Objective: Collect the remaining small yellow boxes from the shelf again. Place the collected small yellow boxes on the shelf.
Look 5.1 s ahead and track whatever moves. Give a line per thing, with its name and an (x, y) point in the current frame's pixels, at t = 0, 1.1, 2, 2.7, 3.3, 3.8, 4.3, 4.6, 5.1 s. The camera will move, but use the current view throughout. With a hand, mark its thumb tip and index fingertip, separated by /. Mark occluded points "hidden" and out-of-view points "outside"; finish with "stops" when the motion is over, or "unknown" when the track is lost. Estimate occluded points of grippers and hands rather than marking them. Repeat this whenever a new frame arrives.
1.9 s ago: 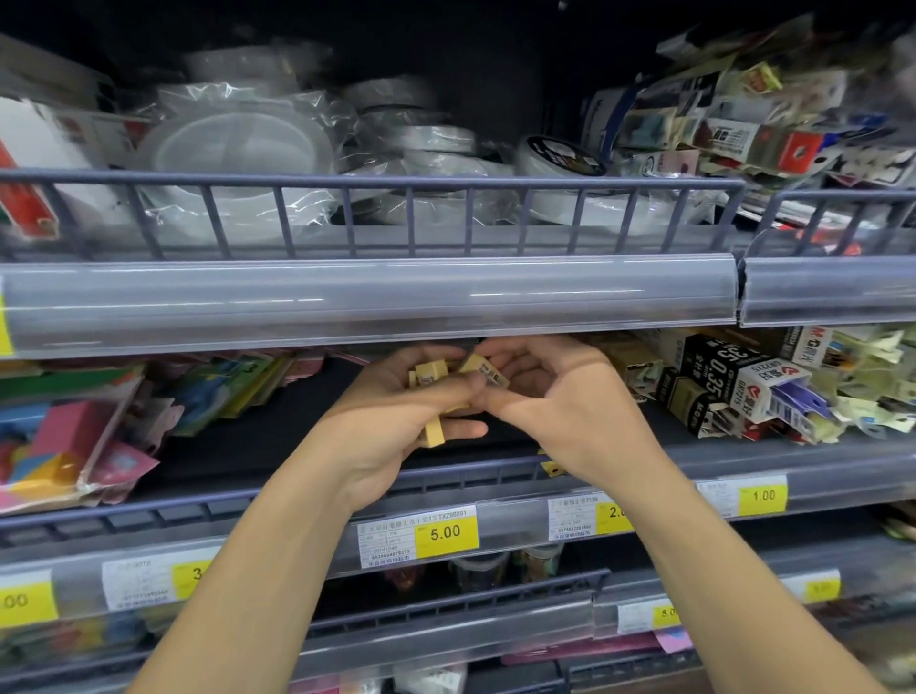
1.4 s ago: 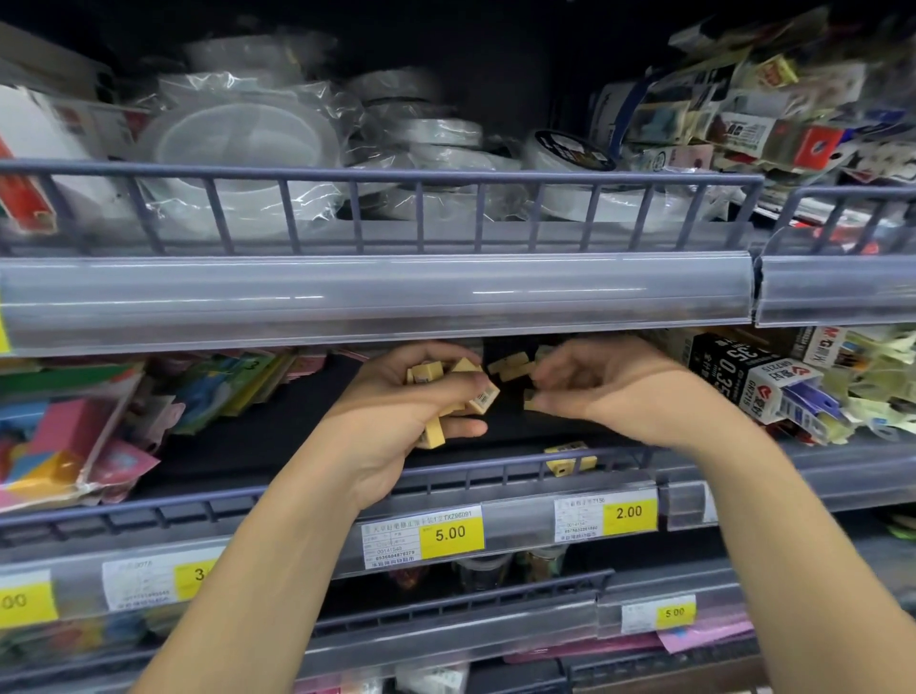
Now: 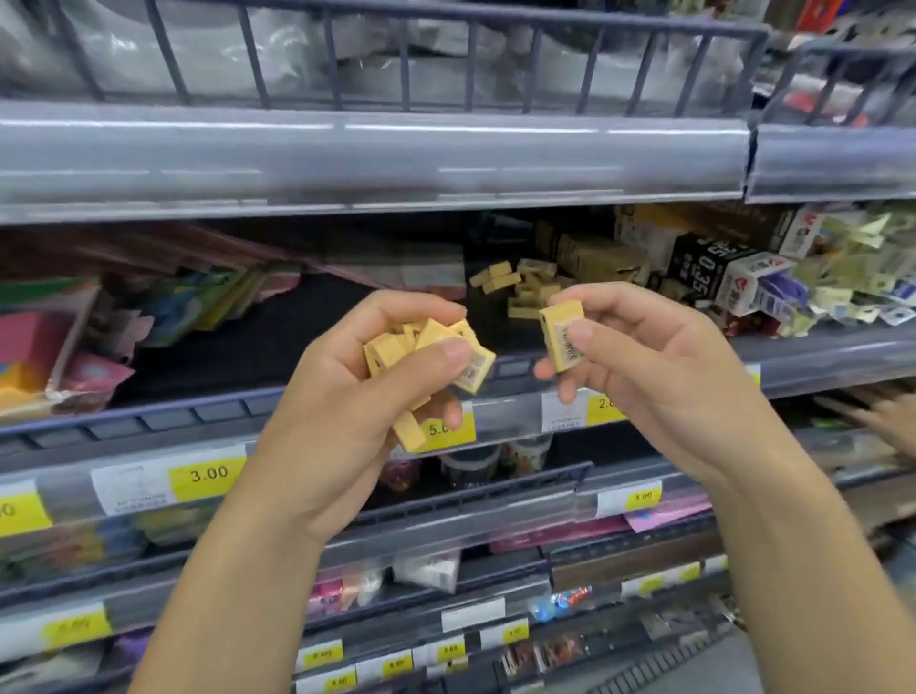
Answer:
bunch of small yellow boxes: (418, 365) outside hidden hidden hidden hidden hidden hidden hidden
small yellow 2B box: (564, 335) outside outside outside outside hidden outside outside outside
left hand: (459, 355)/(458, 325) outside unknown
right hand: (574, 331)/(549, 309) outside outside outside outside unknown

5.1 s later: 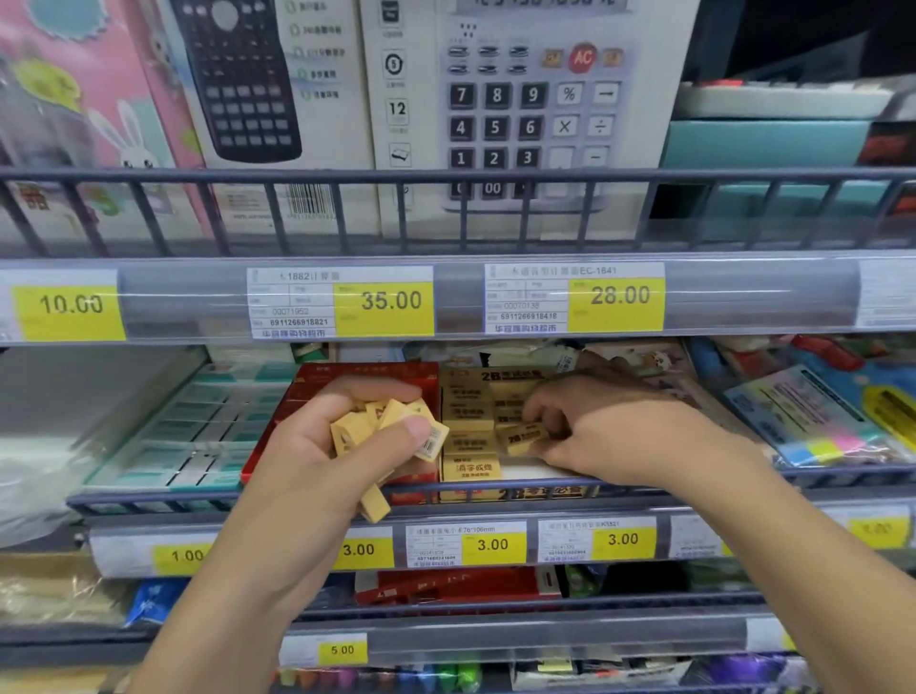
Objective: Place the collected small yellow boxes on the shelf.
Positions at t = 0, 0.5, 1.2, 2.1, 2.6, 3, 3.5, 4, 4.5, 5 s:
bunch of small yellow boxes: (381, 435) (384, 439) (376, 439) (364, 442) (380, 442) (399, 448) (387, 451) (370, 449) stops
small yellow 2B box: (524, 436) (508, 425) hidden hidden hidden hidden hidden hidden hidden hidden
small yellow 2B box: hidden hidden (490, 414) (524, 452) (514, 467) hidden hidden hidden hidden hidden
small yellow 2B box: hidden hidden hidden hidden hidden (437, 444) (471, 401) (544, 431) (520, 470) (512, 470)
left hand: (424, 431)/(411, 400) (432, 437)/(418, 400) (430, 451)/(416, 406) (420, 450)/(409, 403) (431, 460)/(420, 409) (463, 465)/(443, 410) (450, 433)/(439, 409) (411, 464)/(417, 418) (412, 458)/(419, 416) (418, 461)/(421, 413)
right hand: (529, 442)/(524, 421) (494, 420)/(496, 385) (510, 405)/(474, 391) (526, 455)/(520, 431) (517, 461)/(511, 442) (466, 442)/(451, 416) (494, 396)/(478, 373) (533, 430)/(525, 411) (516, 466)/(509, 464) (505, 468)/(512, 452)

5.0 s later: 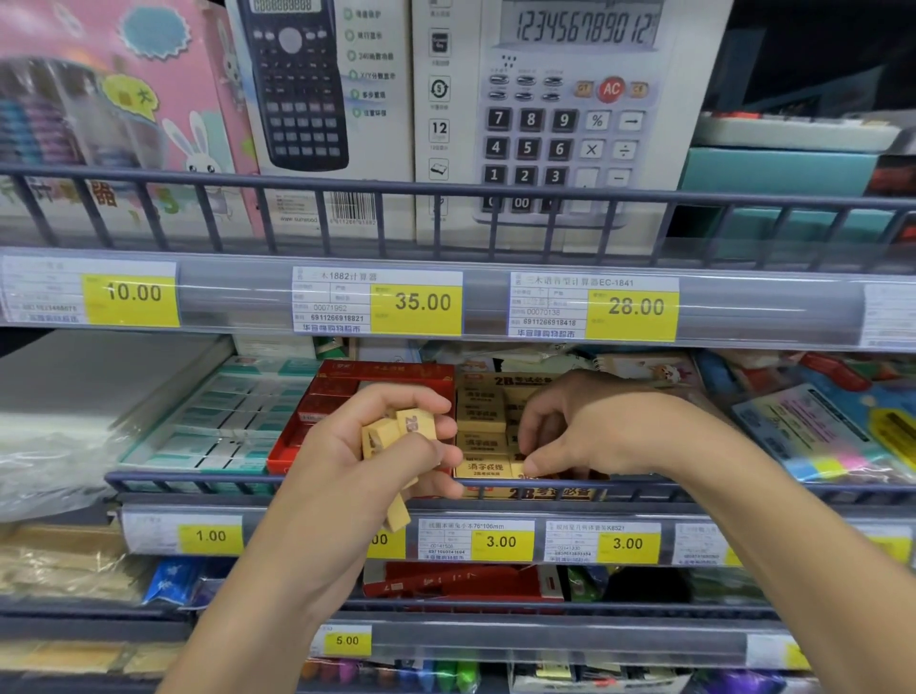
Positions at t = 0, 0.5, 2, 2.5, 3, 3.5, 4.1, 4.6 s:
bunch of small yellow boxes: (396, 439) (409, 442) (387, 446) (377, 441) (390, 443) (421, 447) (415, 454) (423, 460)
small yellow 2B box: hidden hidden (572, 381) (561, 405) (568, 408) hidden hidden hidden
left hand: (439, 454)/(441, 410) (448, 461)/(456, 409) (457, 452)/(442, 436) (444, 438)/(430, 427) (457, 441)/(443, 425) (504, 458)/(473, 430) (486, 448)/(486, 425) (497, 455)/(500, 429)
right hand: (516, 469)/(523, 454) (505, 422)/(518, 423) (560, 395)/(566, 377) (544, 418)/(555, 409) (546, 421)/(543, 416) (469, 488)/(435, 411) (482, 468)/(472, 399) (506, 480)/(491, 404)

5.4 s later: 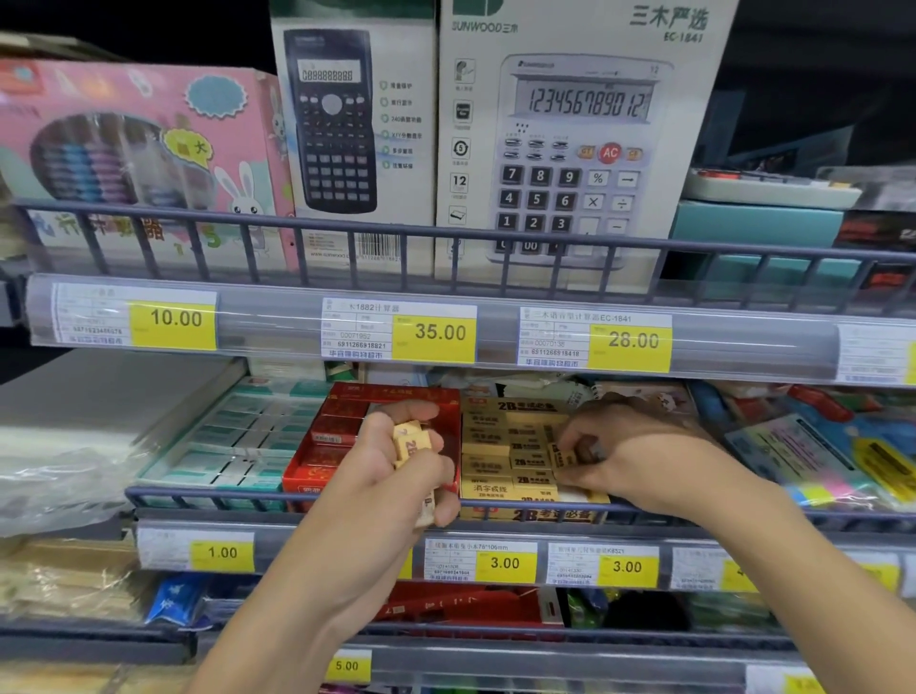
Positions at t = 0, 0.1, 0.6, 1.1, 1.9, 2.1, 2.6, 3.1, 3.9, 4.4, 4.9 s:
bunch of small yellow boxes: (414, 449) (419, 458) (435, 460) (445, 447) (434, 458) (432, 460) (417, 452) (411, 456) (414, 450) (457, 454) hidden
small yellow 2B box: hidden hidden (454, 481) (473, 478) (500, 462) (507, 461) (593, 440) (575, 485) (574, 494) hidden hidden
small yellow 2B box: hidden hidden hidden hidden hidden hidden hidden hidden hidden (470, 462) (494, 464)
left hand: (459, 466)/(442, 436) (461, 447)/(443, 432) (477, 422)/(490, 444) (481, 397)/(502, 441) (499, 459)/(491, 444) (486, 458)/(494, 440) (465, 441)/(471, 447) (458, 445)/(465, 454) (463, 447)/(469, 452) (476, 456)/(484, 439) (479, 468)/(487, 454)
right hand: (552, 474)/(554, 448) (552, 475)/(554, 454) (553, 465)/(536, 432) (464, 496)/(458, 421) (509, 486)/(512, 425) (509, 494)/(517, 428) (595, 453)/(589, 426) (582, 489)/(570, 472) (579, 485)/(551, 490) (529, 484)/(508, 431) (500, 498)/(479, 431)

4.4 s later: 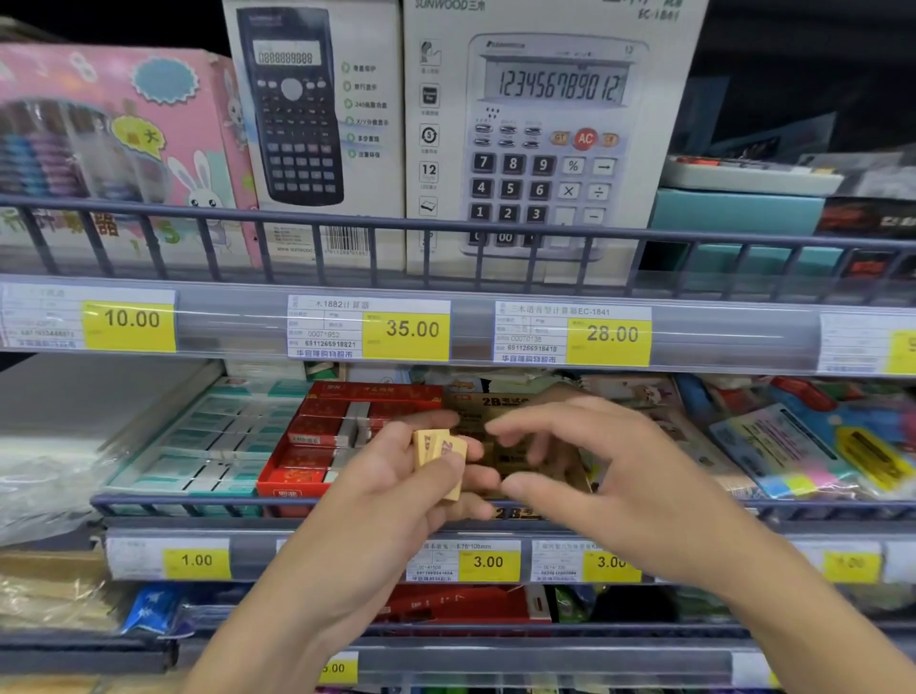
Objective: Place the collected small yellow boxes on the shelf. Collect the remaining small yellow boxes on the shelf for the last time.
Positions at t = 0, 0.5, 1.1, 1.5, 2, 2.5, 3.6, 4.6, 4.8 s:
small yellow 2B box: (449, 462) (473, 464) (482, 439) (528, 401) (515, 421) hidden hidden hidden hidden
small yellow 2B box: hidden (428, 470) (415, 456) (393, 431) (403, 435) (440, 444) (519, 438) hidden hidden
left hand: (455, 456)/(464, 438) (456, 469)/(467, 453) (451, 452)/(460, 435) (405, 433)/(405, 420) (411, 437)/(414, 420) (436, 450)/(420, 426) (448, 483)/(422, 478) (394, 591)/(408, 566) outside
right hand: (507, 484)/(487, 430) (480, 499)/(457, 431) (490, 470)/(471, 411) (538, 397)/(520, 383) (512, 418)/(502, 417) (475, 462)/(457, 421) (523, 438)/(518, 420) (542, 608)/(534, 575) outside

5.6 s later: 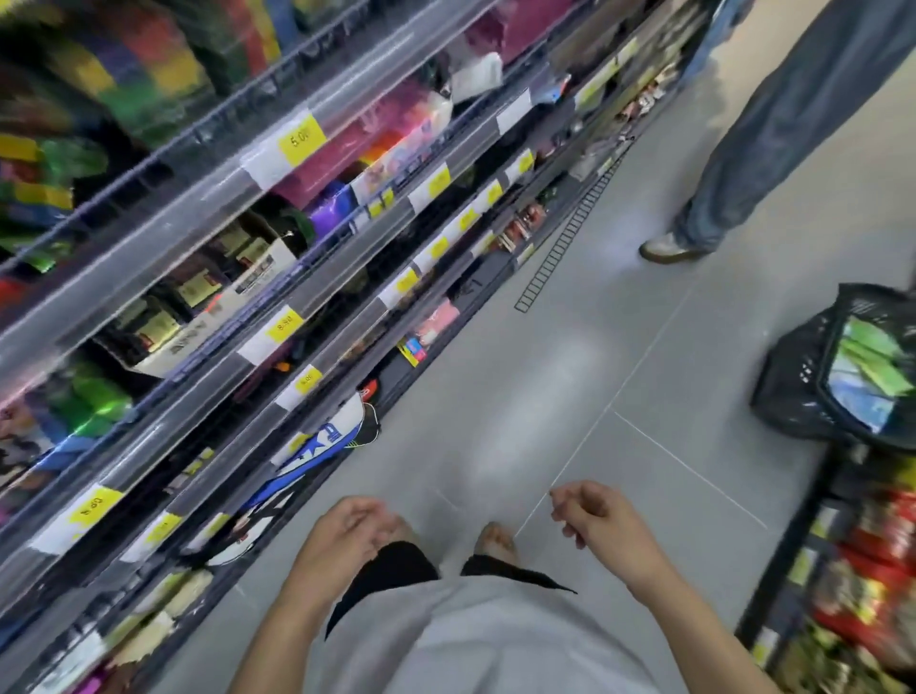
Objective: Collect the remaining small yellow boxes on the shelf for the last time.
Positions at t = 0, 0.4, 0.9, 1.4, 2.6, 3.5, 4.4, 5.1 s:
left hand: (389, 511)/(388, 511) (441, 409)/(444, 409) (496, 242)/(498, 240) (515, 100)/(522, 92) outside outside outside outside
right hand: (562, 505)/(551, 505) (603, 375)/(592, 369) (645, 277)/(637, 274) (629, 79)/(623, 76) outside outside outside outside

